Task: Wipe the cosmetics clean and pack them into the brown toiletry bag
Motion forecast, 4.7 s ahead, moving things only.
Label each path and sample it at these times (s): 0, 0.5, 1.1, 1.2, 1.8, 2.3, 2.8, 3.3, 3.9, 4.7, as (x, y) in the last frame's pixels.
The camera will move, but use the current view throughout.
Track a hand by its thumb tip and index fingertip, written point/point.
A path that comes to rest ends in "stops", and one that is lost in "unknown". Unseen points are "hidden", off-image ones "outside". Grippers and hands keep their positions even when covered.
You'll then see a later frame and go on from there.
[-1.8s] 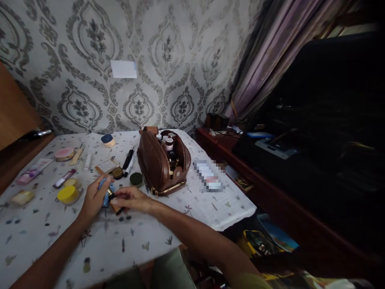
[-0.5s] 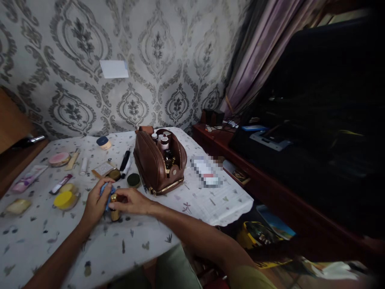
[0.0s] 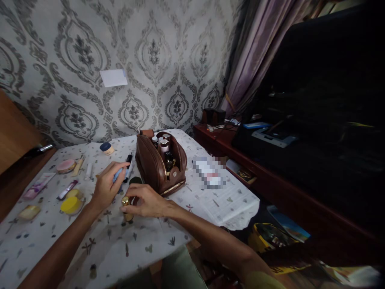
blue cleaning cloth: (119, 173) hidden hidden hidden (158, 164) (157, 164) (157, 164) (157, 163) (158, 162) (156, 178)
foundation bottle with gold cap: (128, 209) (186, 148) (176, 160) (175, 162) (177, 163) (176, 164) stops
left hand: (125, 170)/(130, 166) (167, 166)/(165, 171) (171, 183)/(172, 179) (170, 185)/(170, 181) (171, 188)/(167, 183) (170, 187)/(167, 182) (170, 185)/(169, 181) (171, 187)/(167, 180) (169, 181)/(167, 180) (162, 189)/(171, 181)
right hand: (117, 212)/(126, 208) (187, 141)/(188, 143) (175, 158)/(174, 156) (174, 159)/(175, 160) (177, 161)/(177, 160) (175, 162)/(177, 161) (176, 158)/(176, 158) (176, 164)/(179, 166) (178, 163)/(177, 167) (182, 167)/(182, 175)

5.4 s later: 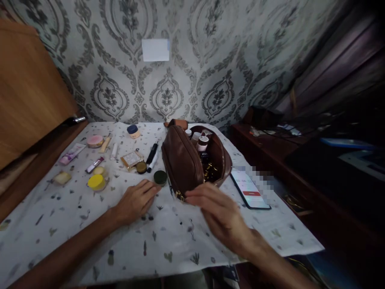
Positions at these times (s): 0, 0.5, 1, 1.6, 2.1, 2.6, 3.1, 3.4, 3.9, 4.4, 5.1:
blue cleaning cloth: (160, 181) (142, 181) (145, 185) (142, 182) (141, 178) (140, 181) (140, 182) (136, 181) (142, 179) stops
dark green round jar: (160, 177) (156, 177) (155, 182) (150, 184) (149, 183) (151, 181) (147, 186) (145, 189) (151, 183) stops
left hand: (152, 193)/(160, 190) (145, 185)/(147, 169) (144, 185)/(149, 178) (143, 181)/(147, 173) (141, 177)/(141, 174) (142, 180)/(143, 177) (144, 180)/(148, 175) (141, 175)/(144, 174) (148, 186)/(147, 171) (147, 184)/(148, 177) (146, 183)/(145, 169)
right hand: (202, 203)/(185, 204) (157, 189)/(153, 167) (154, 190)/(153, 174) (145, 190)/(145, 175) (144, 191)/(145, 176) (145, 187)/(148, 171) (143, 196)/(146, 169) (140, 199)/(143, 172) (143, 192)/(148, 172) (142, 192)/(146, 172) (144, 190)/(147, 175)

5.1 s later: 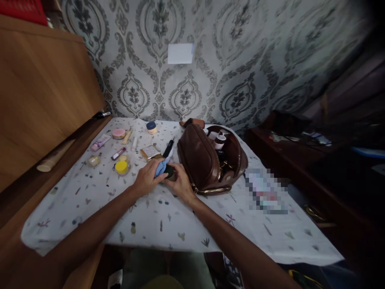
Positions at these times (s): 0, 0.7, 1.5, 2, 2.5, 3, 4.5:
blue cleaning cloth: (161, 168) (157, 169) hidden hidden (121, 148) (154, 169) (159, 179)
pink lip gloss tube: (119, 153) (119, 153) (119, 153) (119, 153) (127, 142) (164, 162) (166, 168)
left hand: (166, 172)/(165, 160) (164, 172)/(156, 171) (116, 149)/(117, 146) (119, 156)/(114, 155) (125, 147)/(122, 142) (160, 168)/(158, 166) (160, 181)/(165, 180)
right hand: (163, 178)/(166, 166) (162, 178)/(165, 167) (165, 179)/(165, 165) (167, 176)/(168, 163) (160, 187)/(155, 181) (164, 173)/(159, 166) (166, 171)/(163, 173)

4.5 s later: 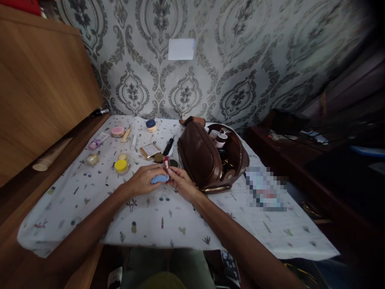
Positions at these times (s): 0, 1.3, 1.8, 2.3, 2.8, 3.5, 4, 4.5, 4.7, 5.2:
blue cleaning cloth: (159, 178) (159, 174) (152, 165) (152, 164) (160, 179) (159, 175) (151, 165) (163, 183) (155, 170) (162, 181)
pink lip gloss tube: (167, 167) (165, 167) (164, 173) (163, 175) (166, 169) (166, 168) (165, 173) (167, 168) stops
left hand: (161, 180)/(166, 179) (161, 174)/(166, 174) (155, 165)/(158, 163) (155, 164)/(157, 161) (163, 178)/(168, 177) (161, 174)/(166, 172) (154, 163)/(157, 161) (164, 181)/(171, 180) (158, 168)/(162, 166) (163, 179)/(170, 177)

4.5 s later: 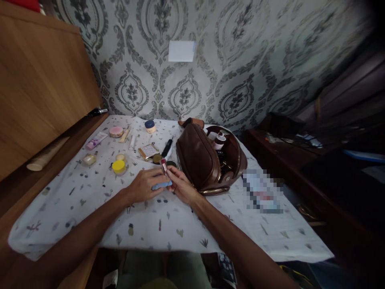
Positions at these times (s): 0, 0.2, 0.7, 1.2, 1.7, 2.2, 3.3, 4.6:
blue cleaning cloth: (161, 185) (154, 171) (160, 182) (148, 165) (154, 171) (159, 184) (154, 171) (151, 167)
pink lip gloss tube: (165, 169) (166, 171) (166, 169) (162, 177) (166, 172) (167, 169) (173, 169) (167, 175)
left hand: (163, 183)/(169, 181) (156, 169)/(161, 167) (162, 181)/(168, 178) (153, 162)/(154, 162) (159, 171)/(162, 168) (163, 182)/(167, 181) (161, 171)/(162, 168) (158, 166)/(158, 164)
right hand: (167, 171)/(164, 171) (168, 171)/(163, 173) (169, 169)/(163, 173) (165, 174)/(158, 174) (169, 170)/(164, 171) (169, 170)/(167, 171) (174, 170)/(173, 167) (166, 175)/(165, 172)

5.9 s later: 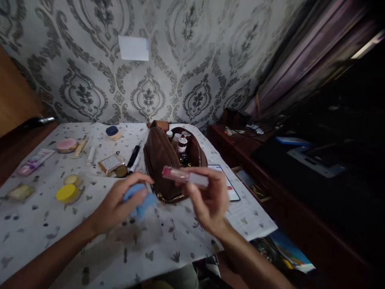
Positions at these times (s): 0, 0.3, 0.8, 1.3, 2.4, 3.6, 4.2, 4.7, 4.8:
blue cleaning cloth: (140, 198) (188, 208) (183, 214) (182, 217) (182, 216) (181, 212) (164, 194) hidden hidden
pink lip gloss tube: (185, 177) (207, 161) (200, 167) (196, 174) (195, 175) hidden hidden hidden hidden
left hand: (148, 189)/(154, 184) (198, 208)/(200, 181) (190, 215)/(195, 192) (187, 216)/(191, 191) (186, 217)/(190, 192) (180, 209)/(186, 186) (161, 194)/(178, 180) (167, 194)/(177, 181) (163, 198)/(172, 184)
right hand: (186, 185)/(191, 168) (209, 161)/(214, 155) (198, 173)/(195, 163) (199, 175)/(195, 172) (201, 177)/(197, 180) (205, 176)/(194, 176) (207, 181)/(195, 176) (187, 185)/(180, 185) (186, 186)/(179, 182)

